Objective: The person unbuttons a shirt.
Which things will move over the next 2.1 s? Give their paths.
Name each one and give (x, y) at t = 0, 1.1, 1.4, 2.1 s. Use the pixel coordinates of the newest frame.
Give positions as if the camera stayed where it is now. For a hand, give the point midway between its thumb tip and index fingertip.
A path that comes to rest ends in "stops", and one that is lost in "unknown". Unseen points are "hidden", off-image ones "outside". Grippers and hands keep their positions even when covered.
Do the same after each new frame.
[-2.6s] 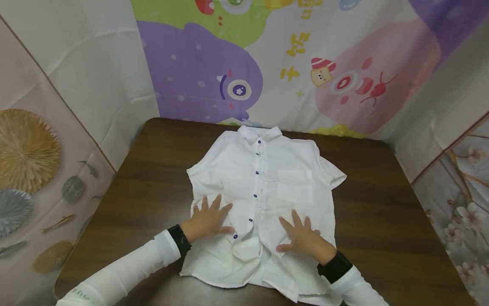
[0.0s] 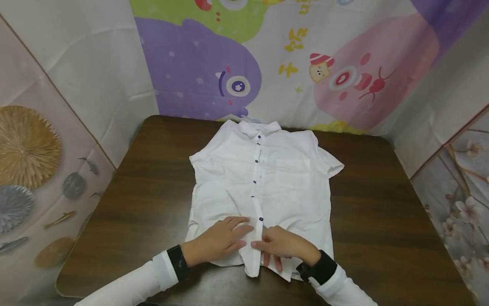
left hand: (245, 233) (205, 214) (202, 216) (220, 211)
right hand: (253, 244) (314, 224) (314, 227) (287, 220)

